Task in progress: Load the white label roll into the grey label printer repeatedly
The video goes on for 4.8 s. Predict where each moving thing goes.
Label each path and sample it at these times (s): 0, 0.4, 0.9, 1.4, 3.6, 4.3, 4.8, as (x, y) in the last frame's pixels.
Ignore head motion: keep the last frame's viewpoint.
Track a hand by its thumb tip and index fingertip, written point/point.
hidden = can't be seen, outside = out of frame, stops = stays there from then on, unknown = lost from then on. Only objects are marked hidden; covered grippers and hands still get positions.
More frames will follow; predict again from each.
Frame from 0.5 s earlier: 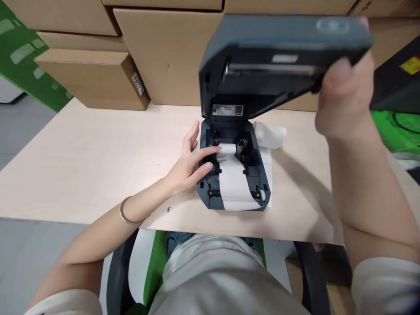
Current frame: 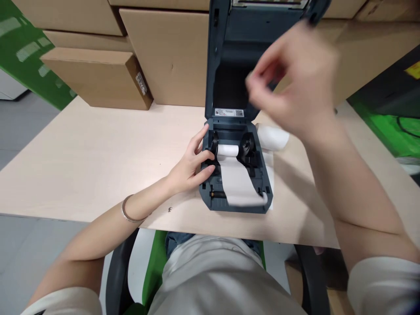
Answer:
grey label printer with hinged lid: (236, 140) (235, 138) (234, 140) (235, 140) (234, 135) (240, 160) (238, 160)
small white label roll: (228, 151) (261, 149) (294, 147) hidden (297, 149) stops
large white label roll: (273, 137) (273, 137) (273, 137) hidden (233, 148) hidden hidden
left hand: (214, 170)/(215, 163) (214, 168)/(208, 166) (214, 168)/(208, 165) (214, 170)/(208, 165) (194, 171)/(201, 134) unknown

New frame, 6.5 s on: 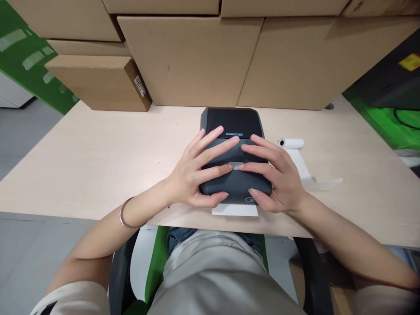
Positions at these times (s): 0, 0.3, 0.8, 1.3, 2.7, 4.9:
grey label printer with hinged lid: (234, 156) (235, 156) (234, 153) (233, 151) (230, 133) (227, 130)
left hand: (225, 202)/(238, 174) (225, 199)/(236, 173) (222, 196)/(241, 165) (223, 211)/(240, 166) (210, 151)/(205, 129) (206, 154)/(212, 131)
right hand: (248, 188)/(237, 169) (247, 186)/(237, 172) (249, 179)/(240, 169) (246, 196)/(237, 167) unknown

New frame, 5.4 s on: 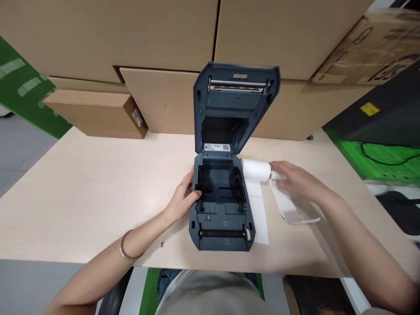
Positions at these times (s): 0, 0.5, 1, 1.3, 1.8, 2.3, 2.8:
small white label roll: (278, 176) (280, 204) (214, 185) (213, 185) (217, 183) stops
left hand: (200, 191)/(201, 165) (200, 192)/(202, 167) (200, 193)/(201, 166) (200, 192)/(201, 166) (208, 190)/(201, 165) (216, 259)/(226, 243) (216, 243)/(228, 239)
right hand: (276, 177)/(266, 166) (274, 205)/(263, 206) (215, 187)/(211, 184) (224, 225)/(215, 208) (214, 245)/(213, 215) (246, 214)/(240, 211) (244, 206)/(231, 201)

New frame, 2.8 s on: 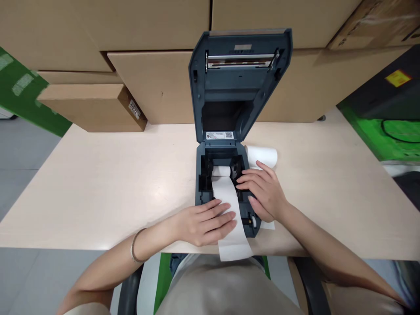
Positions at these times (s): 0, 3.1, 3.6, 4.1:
grey label printer with hinged lid: (224, 157) (229, 186) (230, 187) (244, 178)
left hand: (223, 230)/(234, 226) (218, 247)/(226, 232) (227, 241)/(243, 214) (223, 212)/(245, 163)
right hand: (249, 195)/(236, 190) (258, 209)/(264, 181) (267, 228)/(265, 187) unknown

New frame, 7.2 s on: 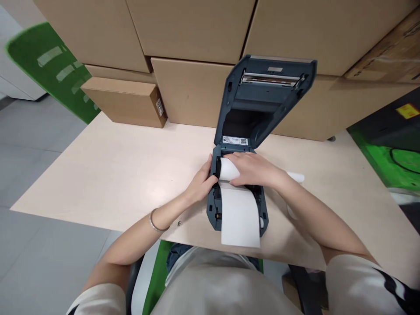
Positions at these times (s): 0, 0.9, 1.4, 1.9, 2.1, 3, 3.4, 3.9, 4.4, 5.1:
grey label printer with hinged lid: (236, 161) (237, 160) (238, 159) (244, 186) (240, 185) (244, 187) (244, 188) (243, 187) (250, 163) (239, 158)
left hand: (215, 178)/(217, 152) (219, 172)/(214, 151) (213, 64)/(229, 60) (235, 195)/(221, 167) (228, 195)/(207, 166) (235, 226)/(250, 202) (228, 225)/(239, 194) (221, 235)/(246, 198) (260, 108)/(258, 83) (226, 173)/(207, 144)
right hand: (234, 178)/(225, 160) (227, 246)/(222, 208) (319, 62)/(306, 44) (256, 199)/(273, 164) (254, 202)/(250, 180) (244, 231)/(247, 200) (263, 245)/(281, 227) (252, 236)/(277, 185) (269, 204)/(265, 184) (247, 189)/(239, 172)

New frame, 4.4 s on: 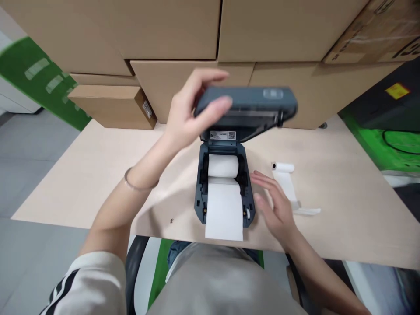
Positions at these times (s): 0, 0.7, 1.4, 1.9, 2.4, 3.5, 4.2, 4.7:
small white label roll: (283, 167) (283, 167) hidden hidden (292, 186) (215, 169) (220, 171) (220, 171)
large white label roll: (223, 165) (222, 166) (254, 152) (261, 155) stops
left hand: (222, 103)/(224, 78) (212, 169)/(194, 143) (203, 179)/(207, 153) (203, 179)/(207, 154) (203, 178)/(207, 154) (204, 178)/(206, 154) (210, 177)/(208, 155) (214, 244)/(228, 214)
right hand: (254, 196)/(249, 177) (233, 183)/(225, 167) (254, 167)/(258, 139) (262, 165)/(263, 144) (295, 193)/(292, 187) (222, 210)/(216, 188) (226, 223)/(221, 207) (247, 197)/(239, 183)

